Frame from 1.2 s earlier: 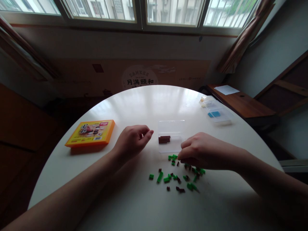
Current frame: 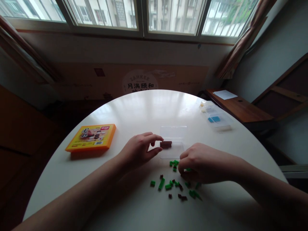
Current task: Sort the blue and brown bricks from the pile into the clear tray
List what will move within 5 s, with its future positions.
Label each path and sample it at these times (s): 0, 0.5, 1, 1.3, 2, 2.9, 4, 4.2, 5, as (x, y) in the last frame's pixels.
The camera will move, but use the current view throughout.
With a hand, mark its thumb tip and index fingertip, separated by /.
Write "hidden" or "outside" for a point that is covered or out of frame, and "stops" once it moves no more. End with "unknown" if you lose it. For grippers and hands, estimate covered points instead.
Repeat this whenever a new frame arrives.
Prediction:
small brown brick: (182, 174) (175, 149) (172, 149) (172, 150) (172, 149) stops
left hand: (160, 149)/(162, 143) (162, 152)/(165, 138) (163, 153)/(166, 139) (164, 157)/(166, 139) (162, 159)/(166, 141) (163, 159)/(166, 141) (162, 161)/(166, 140) (157, 161)/(165, 140) (156, 167)/(141, 168)
right hand: (188, 174)/(191, 177) (180, 151)/(177, 152) (176, 148)/(173, 150) (176, 149)/(175, 151) (174, 149)/(173, 151) (173, 148)/(173, 150) (190, 151)/(187, 154) (199, 164)/(199, 174) (203, 159)/(198, 166)

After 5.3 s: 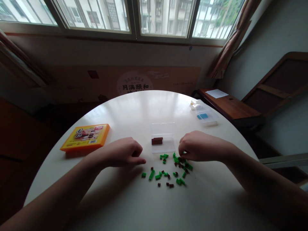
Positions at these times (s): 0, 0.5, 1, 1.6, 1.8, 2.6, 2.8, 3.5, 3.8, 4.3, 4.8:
small brown brick: hidden hidden hidden (183, 155) (183, 156) (182, 156) (182, 156) (181, 155) (171, 143) (165, 144) (165, 143)
left hand: (145, 162)/(132, 163) (145, 162)/(132, 163) (144, 163)/(133, 163) (144, 162)/(133, 163) (144, 163)/(134, 163) (144, 163)/(134, 163) (144, 163)/(134, 163) (144, 163)/(134, 163) (148, 149)/(139, 153) (153, 149)/(151, 145) (153, 149)/(150, 146)
right hand: (186, 155)/(185, 160) (186, 155)/(189, 162) (189, 156)/(187, 161) (188, 154)/(187, 159) (187, 154)/(188, 159) (188, 153)/(188, 159) (186, 154)/(188, 159) (188, 154)/(189, 160) (175, 144)/(173, 146) (169, 143)/(169, 149) (168, 141)/(166, 144)

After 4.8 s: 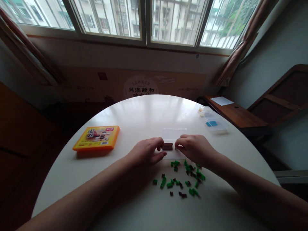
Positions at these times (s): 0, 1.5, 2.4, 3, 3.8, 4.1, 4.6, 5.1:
small brown square brick: (171, 194) (171, 194) (171, 194) (171, 194) (171, 194) (172, 193) (174, 192) (173, 184)
left hand: (164, 154)/(161, 151) (164, 155)/(161, 152) (164, 149)/(159, 152) (159, 166)/(147, 168) (162, 186)/(153, 185) (169, 192)/(164, 192) (170, 190)/(166, 196) (168, 181)/(162, 188)
right hand: (180, 147)/(176, 149) (176, 147)/(174, 148) (185, 145)/(183, 147) (204, 164)/(203, 173) (192, 184)/(198, 192) (192, 181)/(197, 189) (196, 159)/(192, 162) (194, 156)/(190, 157)

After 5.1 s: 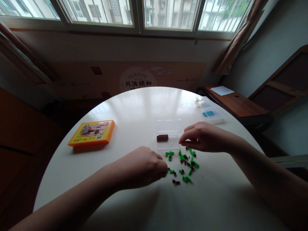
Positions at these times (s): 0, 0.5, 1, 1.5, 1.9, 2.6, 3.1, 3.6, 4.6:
small brown square brick: (166, 173) (160, 158) (159, 160) (164, 147) (171, 142) (170, 141) (168, 140) stops
left hand: (160, 171)/(155, 177) (155, 156)/(157, 160) (151, 143)/(153, 145) (153, 145)/(157, 146) (155, 147)/(156, 148) (155, 147)/(156, 149) (155, 149)/(157, 148) (154, 150)/(157, 148) (154, 146)/(154, 148)
right hand: (186, 146)/(182, 147) (176, 157)/(172, 160) (161, 160)/(161, 163) (166, 148)/(166, 151) (173, 142)/(171, 143) (172, 141)/(171, 143) (171, 141)/(169, 143) (171, 141)/(169, 143) (191, 155)/(188, 161)

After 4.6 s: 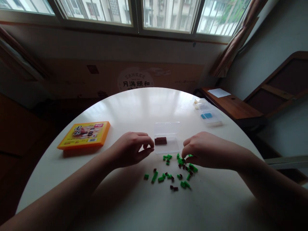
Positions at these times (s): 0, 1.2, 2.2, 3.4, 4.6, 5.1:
tiny brown brick: (185, 160) (172, 142) (172, 144) (168, 141) (167, 138) (167, 138)
left hand: (152, 149)/(151, 152) (154, 153)/(157, 153) (153, 153)/(157, 153) (153, 153)/(156, 155) (154, 153)/(156, 155) (158, 157)/(154, 155)
right hand: (190, 159)/(187, 166) (175, 144)/(173, 145) (176, 142)/(172, 143) (173, 141)/(168, 143) (171, 140)/(167, 140) (172, 140)/(169, 142)

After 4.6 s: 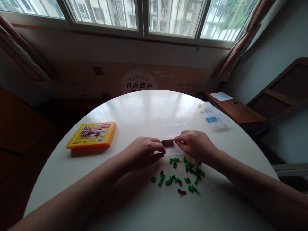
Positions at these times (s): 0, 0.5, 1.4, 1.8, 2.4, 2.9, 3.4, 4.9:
left hand: (161, 155)/(163, 157) (165, 159)/(161, 157) (166, 158)/(162, 155) (167, 158)/(162, 154) (167, 158)/(163, 155) (168, 158)/(164, 154) (168, 157)/(164, 154) (163, 167)/(157, 171)

